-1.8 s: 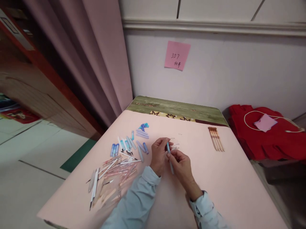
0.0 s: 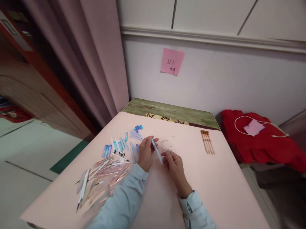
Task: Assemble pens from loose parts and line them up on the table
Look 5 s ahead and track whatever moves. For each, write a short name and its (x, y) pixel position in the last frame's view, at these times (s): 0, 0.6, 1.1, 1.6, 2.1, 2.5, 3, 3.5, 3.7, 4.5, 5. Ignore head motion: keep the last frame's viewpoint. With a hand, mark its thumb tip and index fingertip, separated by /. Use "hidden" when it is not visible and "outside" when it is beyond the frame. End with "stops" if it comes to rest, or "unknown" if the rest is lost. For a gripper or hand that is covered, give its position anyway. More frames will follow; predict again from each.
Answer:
light blue pen: (157, 151) (163, 154) (164, 155) (163, 154) (162, 152) (164, 156) (162, 158) (162, 156) (162, 156) (162, 155) (163, 153)
small blue pen end cap: hidden hidden hidden hidden hidden hidden hidden hidden (136, 128) (155, 132) (158, 134)
left hand: (152, 136)/(153, 137) (154, 134)/(152, 133) (132, 124)/(131, 123) (140, 126)/(141, 125) (138, 124)/(138, 123) (166, 146)/(166, 150) (166, 150)/(164, 151) (131, 130)/(133, 128) (133, 130)/(136, 128) (154, 131)/(154, 129) (158, 136)/(158, 134)
right hand: (166, 152)/(161, 156) (161, 157)/(161, 158) (162, 157)/(161, 158) (161, 157)/(160, 157) (164, 154)/(159, 155) (166, 155)/(159, 160) (160, 160)/(162, 163) (160, 158)/(161, 160) (160, 158)/(162, 160) (161, 157)/(162, 159) (162, 156)/(161, 159)

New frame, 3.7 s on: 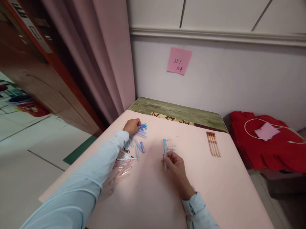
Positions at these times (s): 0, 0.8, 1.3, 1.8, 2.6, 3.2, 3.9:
light blue pen: (165, 155) (166, 153) (165, 150) (166, 151) (166, 151) (179, 149) (224, 141)
small blue pen end cap: (141, 126) (160, 130) (162, 133) (164, 135) (164, 138) (173, 137) (221, 132)
left hand: (138, 128)/(141, 126) (159, 130)/(159, 128) (162, 135)/(162, 133) (165, 136)/(164, 135) (165, 134)/(163, 135) (171, 134)/(169, 134) (162, 133)/(162, 135)
right hand: (163, 156)/(165, 158) (165, 155)/(165, 158) (165, 155)/(164, 158) (166, 155)/(165, 157) (163, 155)/(164, 155) (175, 157)/(177, 160) (224, 144)/(224, 148)

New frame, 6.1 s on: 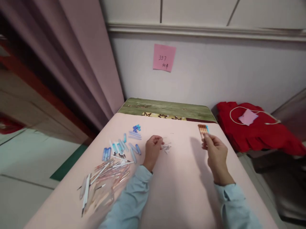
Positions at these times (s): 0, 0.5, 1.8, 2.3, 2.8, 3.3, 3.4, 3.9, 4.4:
left hand: (163, 139)/(162, 139) (157, 140)/(156, 140) (164, 153)/(163, 143) (164, 144)/(165, 144) (140, 138)/(143, 138) (108, 142)/(108, 142) (106, 141)/(105, 142) (117, 136)/(115, 137) (120, 139)/(117, 139)
right hand: (206, 135)/(204, 136) (178, 146)/(178, 146) (173, 142)/(166, 139) unknown

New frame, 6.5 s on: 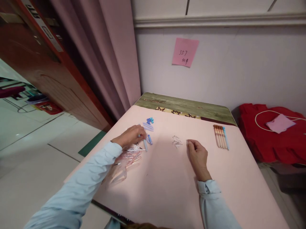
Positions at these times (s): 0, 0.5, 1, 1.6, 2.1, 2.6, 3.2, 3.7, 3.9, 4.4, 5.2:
pale blue pen barrel: (145, 145) (159, 138) (174, 130) (181, 135) (178, 135) (181, 139) (185, 139) (186, 138) (187, 138) (197, 137) (193, 138)
right hand: (189, 142)/(188, 142) (190, 142)/(188, 142) (193, 140)/(190, 139) (185, 140)/(184, 138) (190, 138)/(185, 140) (180, 143)/(181, 143) (184, 142)/(184, 142) (185, 142)/(185, 142) (185, 142)/(185, 142) (195, 138)/(195, 139) (190, 140)/(192, 140)

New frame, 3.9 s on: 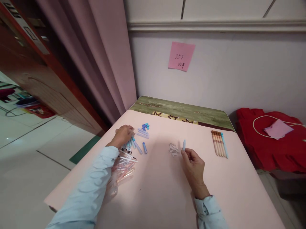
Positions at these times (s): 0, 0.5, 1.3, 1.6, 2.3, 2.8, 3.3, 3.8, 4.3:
pale blue pen barrel: (184, 147) (195, 146) (190, 148) (190, 147) (190, 145) (190, 146) (188, 143) stops
left hand: (133, 132)/(134, 129) (172, 151)/(174, 147) (164, 148)/(166, 148) (162, 148)/(162, 145) (166, 148)/(170, 144) (165, 146)/(169, 144) (166, 137)/(167, 136) (169, 143)/(173, 142) (172, 145)/(174, 146)
right hand: (183, 152)/(183, 151) (193, 148)/(193, 148) (188, 150)/(189, 150) (187, 150)/(189, 150) (190, 149)/(188, 147) stops

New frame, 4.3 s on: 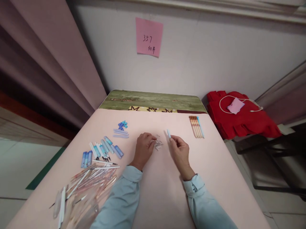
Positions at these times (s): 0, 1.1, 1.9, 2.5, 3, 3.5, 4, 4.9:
pale blue pen barrel: (169, 135) (164, 140) (161, 140) (162, 140) (163, 139) (171, 140) (173, 137) (169, 140)
small metal spring: (156, 141) (154, 132) (155, 133) (158, 133) hidden hidden hidden hidden
left hand: (154, 141)/(157, 141) (153, 129)/(152, 128) (156, 131)/(154, 130) (159, 133)/(158, 133) (158, 132)/(159, 131) (158, 131)/(163, 135) (159, 138)/(159, 137) (151, 137)/(155, 137)
right hand: (171, 139)/(170, 137) (167, 143)/(165, 142) (165, 145)/(163, 143) (165, 144)/(164, 142) (166, 143)/(164, 141) (173, 142)/(169, 138) (176, 138)/(175, 136) (175, 138)/(174, 141)

